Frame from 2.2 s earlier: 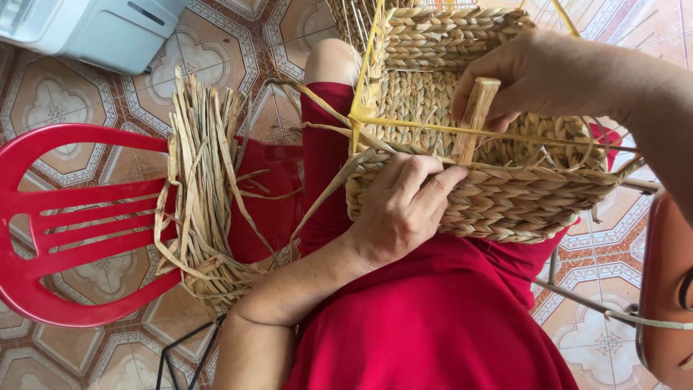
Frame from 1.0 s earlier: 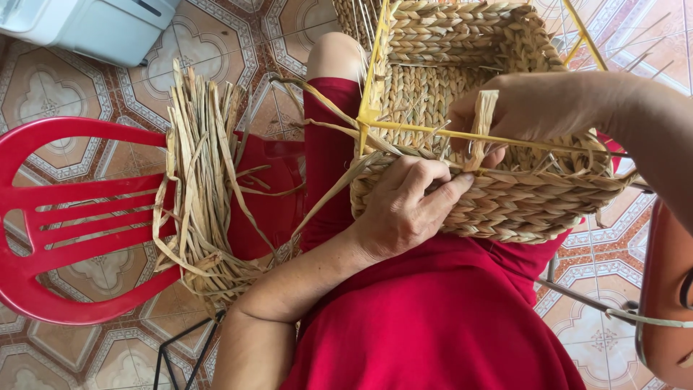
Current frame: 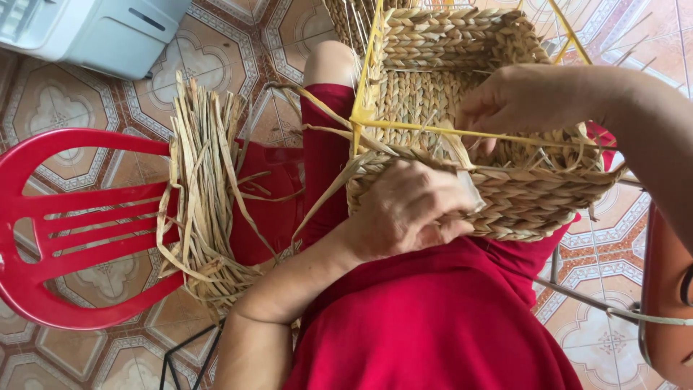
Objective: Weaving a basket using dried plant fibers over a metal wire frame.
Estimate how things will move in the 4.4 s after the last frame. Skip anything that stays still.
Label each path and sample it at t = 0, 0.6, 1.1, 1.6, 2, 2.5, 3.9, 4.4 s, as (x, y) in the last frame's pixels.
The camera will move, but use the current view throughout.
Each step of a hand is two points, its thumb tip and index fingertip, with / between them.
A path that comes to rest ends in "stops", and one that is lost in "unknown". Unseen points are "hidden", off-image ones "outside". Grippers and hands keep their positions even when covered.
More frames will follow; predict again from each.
short dried fiber strand: (463, 168) (464, 154) (528, 207) (510, 115) (515, 150) (484, 136) (483, 116) (489, 137)
left hand: (467, 214)/(464, 195) (437, 171)/(463, 144) (432, 165)/(461, 151) (448, 172)/(477, 146) (450, 180)/(478, 140) (445, 171)/(456, 160) (451, 183)/(476, 168) (462, 190)/(477, 180)
right hand: (468, 132)/(458, 130) (464, 193)/(474, 173) (614, 260)/(615, 258) (576, 53)/(550, 41) (502, 150)/(459, 137) (486, 125)/(486, 122) (490, 113)/(466, 115) (486, 173)/(471, 157)

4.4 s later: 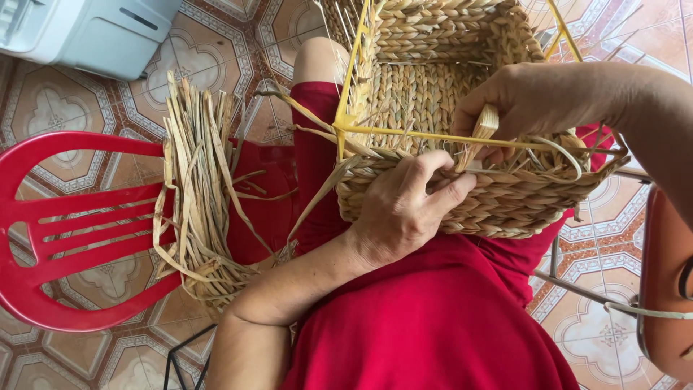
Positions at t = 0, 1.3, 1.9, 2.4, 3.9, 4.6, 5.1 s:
short dried fiber strand: (482, 130) (492, 133) (501, 206) (497, 129) (480, 133) (485, 131) (488, 137)
left hand: (455, 186)/(469, 175) (458, 157)/(460, 144) (449, 167)/(461, 153) (457, 172)/(476, 140) (481, 175)/(464, 169) (479, 179)/(462, 157) (476, 181)/(459, 157)
right hand: (480, 167)/(464, 151) (476, 175)/(480, 162) (564, 260)/(568, 265) (524, 28)/(519, 32) (486, 132)/(476, 124) (481, 133)/(466, 139) (485, 166)/(458, 154)

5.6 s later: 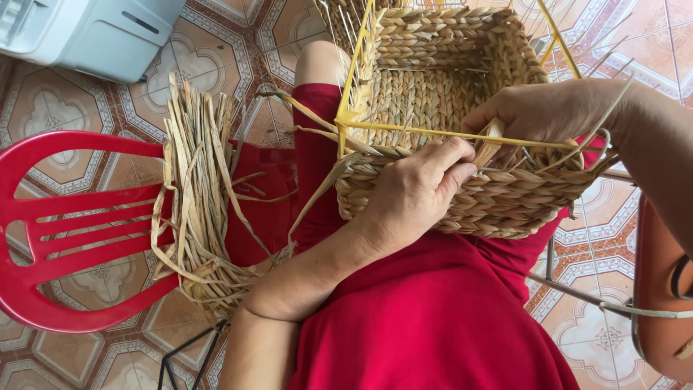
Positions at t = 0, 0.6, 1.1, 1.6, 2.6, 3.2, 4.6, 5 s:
short dried fiber strand: (489, 143) (491, 146) (482, 134) (510, 184) (460, 131) (485, 94) (481, 142) (483, 142)
left hand: (474, 167)/(467, 156) (474, 155)/(471, 153) (476, 146)/(467, 151) (472, 145)/(463, 136) (478, 163)/(476, 148) (477, 146)/(461, 155) (487, 170)/(471, 150) (483, 163)/(476, 152)
right hand: (483, 170)/(457, 157) (486, 156)/(464, 154) (492, 183)/(501, 157) (577, 236)/(590, 229) (487, 140)/(462, 120) (505, 60)/(506, 51) (488, 153)/(478, 145) (497, 149)/(475, 137)

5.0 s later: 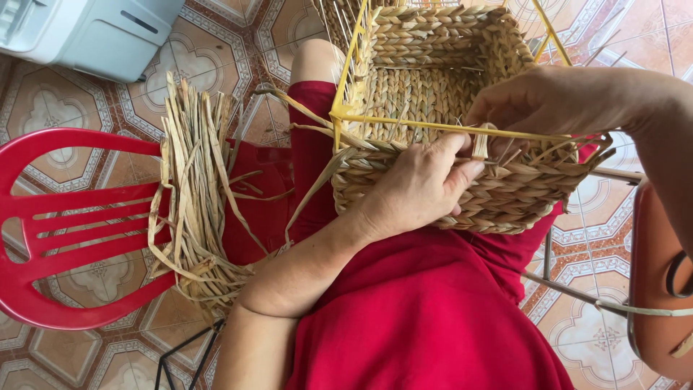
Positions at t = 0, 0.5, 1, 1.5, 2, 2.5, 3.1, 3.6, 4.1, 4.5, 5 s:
short dried fiber strand: (480, 143) (481, 135) (507, 174) (507, 150) (484, 130) (485, 145) (488, 135) (490, 139) (487, 151) (486, 153) (493, 153)
left hand: (480, 165)/(473, 154) (471, 142)/(459, 154) (470, 149)/(463, 146) (464, 163)/(484, 146) (481, 168)/(486, 143) (486, 165)/(467, 156) (482, 165)/(464, 155) (476, 191)/(491, 168) (474, 195)/(488, 173) (470, 187)/(483, 175) (486, 179)/(491, 169)
right hand: (494, 150)/(473, 139) (501, 185)/(502, 158) (551, 208)/(561, 208) (538, 147)/(546, 146) (488, 76)/(475, 69) (476, 135)/(477, 141) (495, 131)/(477, 118) (496, 131)/(484, 124) (494, 144)/(483, 143) (497, 157)/(487, 153) (500, 153)/(486, 147)

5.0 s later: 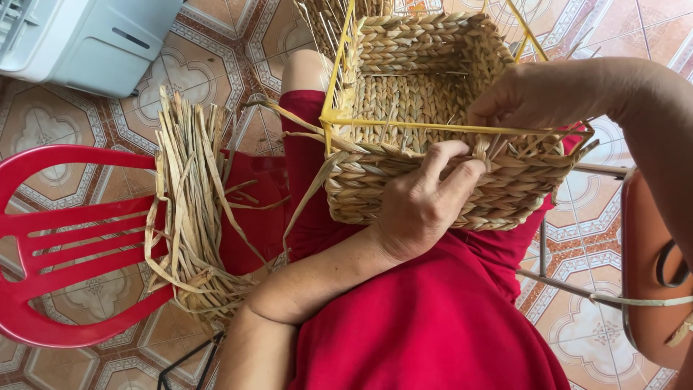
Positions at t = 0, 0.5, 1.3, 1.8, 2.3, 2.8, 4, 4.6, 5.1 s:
woven basket on yellow wire frame: (444, 124) (439, 123) (442, 121) (438, 124) (441, 122) (446, 118) (456, 112) (437, 116) (437, 119)
short dried fiber strand: (481, 149) (481, 158) (498, 183) (485, 139) (493, 139) (497, 141) hidden hidden hidden
left hand: (476, 174)/(479, 164) (476, 162)/(469, 140) (465, 163)/(479, 149) (455, 178)/(475, 140) (482, 151)/(493, 139) (487, 155)/(496, 143) (306, 134)/(317, 125) (230, 164)/(227, 158) (185, 168)/(179, 172)
right hand: (488, 149)/(474, 144) (508, 179)/(512, 158) (509, 217)/(523, 221) (507, 139)/(509, 123) (505, 174)/(516, 161) (501, 156)/(514, 154) (356, 138)/(353, 127) (386, 145)/(385, 140) (425, 164)/(425, 162)

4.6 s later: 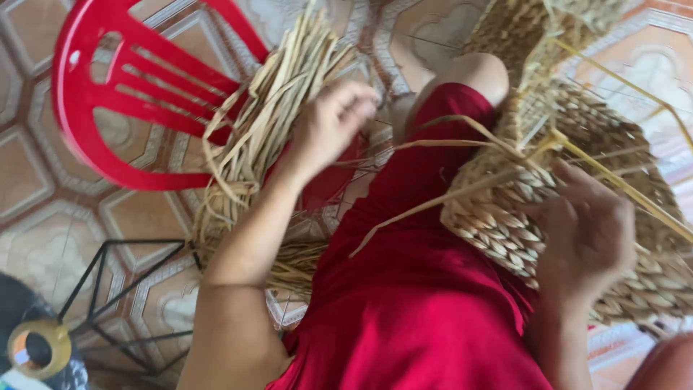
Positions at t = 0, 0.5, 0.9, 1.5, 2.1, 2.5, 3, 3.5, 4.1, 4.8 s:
woven basket on yellow wire frame: (579, 195) (565, 195) (572, 204) (600, 203) (600, 203) (600, 203) (603, 210) (600, 207) (599, 207) (593, 205)
long dried fiber strand: hidden (277, 71) (283, 37) (332, 91) (422, 190) (383, 136) (376, 138) (376, 148) (383, 147) (410, 165)
left hand: (370, 107)/(370, 99) (283, 72)/(275, 72) (285, 38)/(291, 33) unknown
right hand: (557, 196)/(568, 192) (568, 231)/(573, 231) (567, 229)/(570, 228) (631, 242)/(647, 236) (489, 236)/(515, 230) (548, 234)/(559, 238) (542, 189)/(547, 184) (541, 175)/(565, 174) (537, 188)/(550, 180) (511, 178)/(534, 174)

